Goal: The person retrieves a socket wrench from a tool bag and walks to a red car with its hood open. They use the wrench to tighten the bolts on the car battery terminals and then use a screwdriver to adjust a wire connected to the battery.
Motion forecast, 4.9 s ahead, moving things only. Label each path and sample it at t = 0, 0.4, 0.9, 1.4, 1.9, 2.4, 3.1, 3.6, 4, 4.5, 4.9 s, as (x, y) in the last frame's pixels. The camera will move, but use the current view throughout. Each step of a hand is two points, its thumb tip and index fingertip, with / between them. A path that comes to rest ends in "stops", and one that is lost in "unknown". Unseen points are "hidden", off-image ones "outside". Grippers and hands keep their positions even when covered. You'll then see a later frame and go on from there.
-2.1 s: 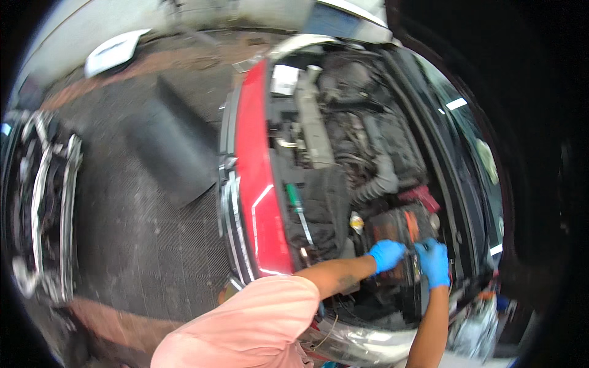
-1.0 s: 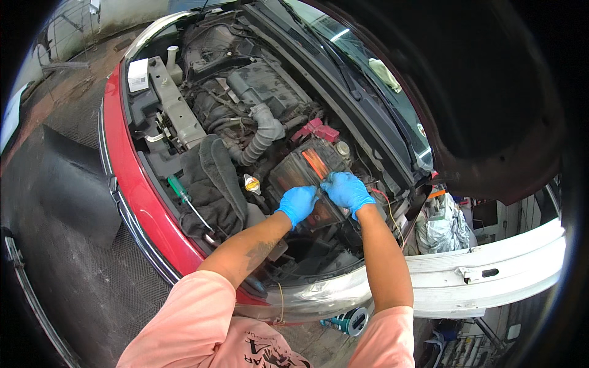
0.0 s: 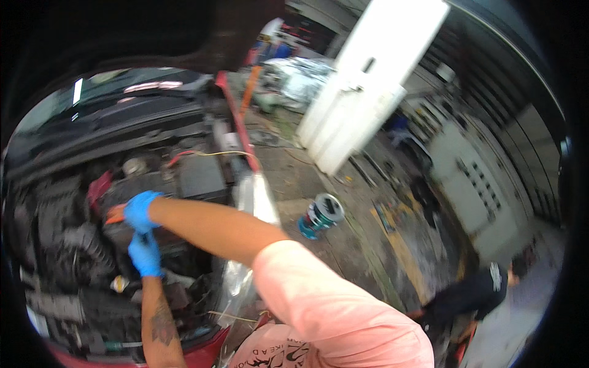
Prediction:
left hand: (148, 229)/(147, 229) (149, 230)/(147, 227) (148, 231)/(145, 227) (148, 230)/(146, 227) (150, 230)/(149, 230) (153, 231)/(151, 231) (155, 231)/(153, 233) stops
right hand: (139, 230)/(115, 222) (140, 227)/(130, 219) (137, 228)/(130, 217) (140, 227)/(134, 216) (142, 221)/(139, 214) (146, 225)/(142, 217) (148, 216)/(144, 214) (146, 226)/(156, 212) (150, 228)/(150, 216) (155, 227)/(155, 217) (155, 226)/(152, 216)

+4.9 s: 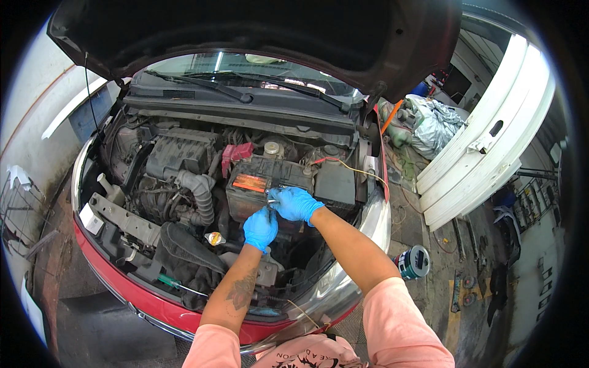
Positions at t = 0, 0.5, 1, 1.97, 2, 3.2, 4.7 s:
small chrome socket wrench: (272, 201) (276, 201) (258, 191) hidden hidden hidden hidden
left hand: (273, 211)/(269, 213) (271, 214)/(271, 209) (255, 208)/(254, 204) (246, 203)/(242, 197) stops
right hand: (273, 205)/(273, 196) (268, 206)/(272, 199) (257, 204)/(264, 195) (249, 200)/(251, 191) stops

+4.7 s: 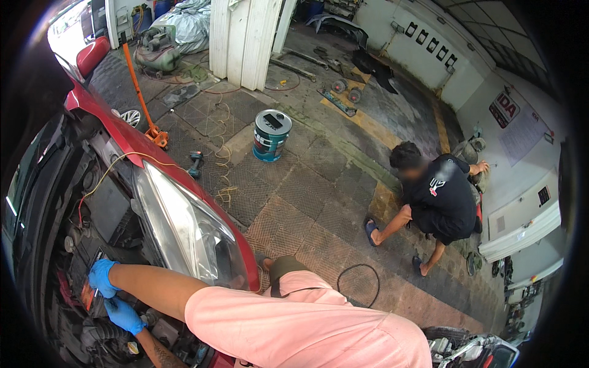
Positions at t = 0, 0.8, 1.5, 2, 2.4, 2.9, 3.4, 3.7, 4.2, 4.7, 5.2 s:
small chrome socket wrench: hidden hidden (96, 288) (96, 286) (97, 289) (99, 290) (105, 285) (105, 282) (119, 265) (155, 256) (157, 252)
left hand: (112, 295)/(108, 294) (113, 294)/(109, 293) (112, 295)/(107, 293) (111, 294)/(107, 292) (112, 294)/(106, 291) (113, 294)/(109, 291) (120, 292)/(119, 289) (121, 289)/(123, 290) (109, 304)/(114, 307) unknown
right hand: (108, 294)/(103, 287) (108, 294)/(102, 284) (108, 293)/(103, 284) (106, 294)/(98, 283) (108, 291)/(104, 287) (108, 291)/(103, 286) (110, 289)/(107, 284) (108, 290)/(104, 282) (117, 268)/(124, 259) (156, 255)/(148, 252) (160, 251)/(150, 250)

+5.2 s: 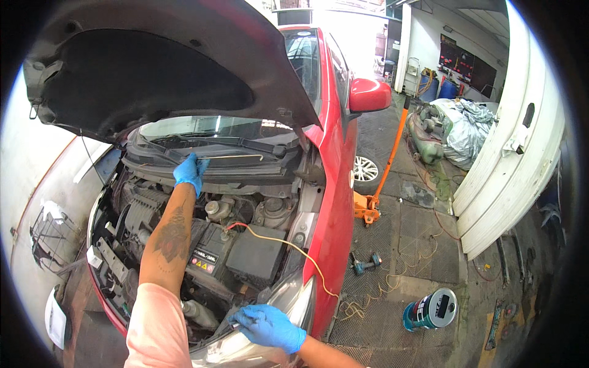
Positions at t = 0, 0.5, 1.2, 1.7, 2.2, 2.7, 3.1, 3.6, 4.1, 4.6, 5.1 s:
small chrome socket wrench: (237, 324) (249, 331) (276, 156) (288, 172) (322, 272) (310, 286) (309, 286) (310, 285) (312, 283) (306, 283) (295, 284)
black battery hold-down bracket: (192, 244) (192, 244) (192, 244) (201, 242) (201, 232) (234, 212) (256, 205) hidden hidden hidden hidden
thin metal hooked rod: (232, 156) (248, 163) (239, 166) stops
yellow wire with red alligator clip: (236, 224) (236, 224) (236, 224) (236, 224) (236, 224) (236, 224) (236, 224) (236, 224) (234, 229) (238, 241) (241, 252)
left hand: (193, 152)/(197, 153) (223, 158)/(217, 166) (196, 278)/(191, 271) (224, 253)/(210, 243) (207, 230)/(206, 233) (238, 206)/(239, 210) (263, 198)/(262, 204) (226, 243)/(219, 225) (238, 237)/(228, 222) (232, 239)/(231, 232) (214, 233)/(218, 230)
right hand: (238, 327)/(235, 317) (248, 326)/(238, 314) (272, 160)/(279, 157) (281, 176)/(283, 167) (309, 263)/(308, 259) (303, 270)/(301, 264) (300, 270)/(300, 264) (300, 268)/(299, 265) (303, 269)/(300, 264) (299, 269)/(296, 265) (290, 271)/(290, 264)

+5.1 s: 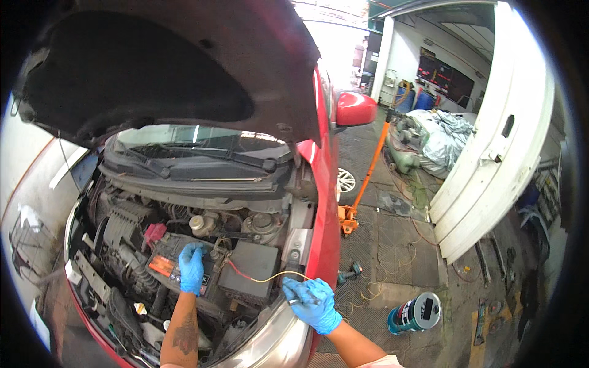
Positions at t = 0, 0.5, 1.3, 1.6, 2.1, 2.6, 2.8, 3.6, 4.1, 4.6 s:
green-handled screwdriver: (118, 339) (118, 339) (118, 339) (118, 339) (118, 339) (118, 339) (118, 339) (116, 352) (189, 359) (237, 316)
small chrome socket wrench: (294, 301) (283, 307) (297, 306) (282, 230) (257, 172) hidden hidden hidden hidden hidden
left hand: (201, 250)/(204, 247) (209, 271)/(203, 256) (213, 280)/(198, 259) (192, 306)/(173, 284) outside/(148, 358) (166, 367)/(157, 363) outside/(159, 366) (124, 360)/(105, 349) outside/(203, 365) (181, 339)/(177, 325)
right hand: (287, 289)/(287, 282) (281, 293)/(276, 285) (289, 294)/(283, 284) (274, 240)/(280, 227) (258, 173)/(258, 168) (223, 190)/(216, 173) (155, 269)/(143, 252) (118, 347)/(117, 343) (180, 358)/(178, 351) (233, 319)/(239, 296)

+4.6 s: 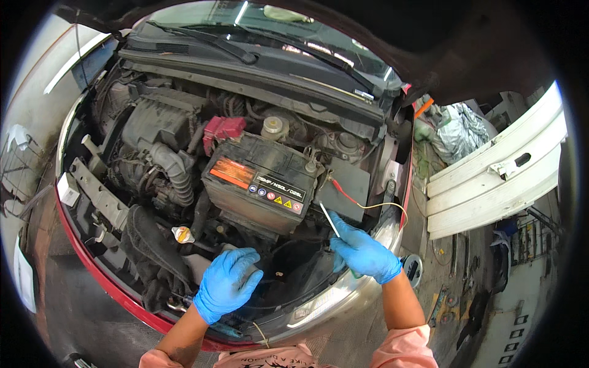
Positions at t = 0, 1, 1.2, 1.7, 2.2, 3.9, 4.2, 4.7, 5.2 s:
green-handled screwdriver: (342, 241) (319, 251) (318, 252) (321, 251) (323, 250) (350, 210) (355, 202) stops
left hand: (261, 276)/(257, 258) (315, 273)/(310, 234) (315, 271)/(309, 233) (315, 271)/(312, 234) (316, 272)/(314, 236) (276, 208)/(273, 202) (277, 202)/(272, 195) (278, 210)/(279, 199) (276, 197)/(273, 193)
right hand: (333, 244)/(332, 217) (316, 251)/(304, 229) (315, 250)/(302, 230) (316, 248)/(302, 229) (319, 247)/(305, 230) (335, 217)/(356, 184) (340, 210)/(360, 179) stops

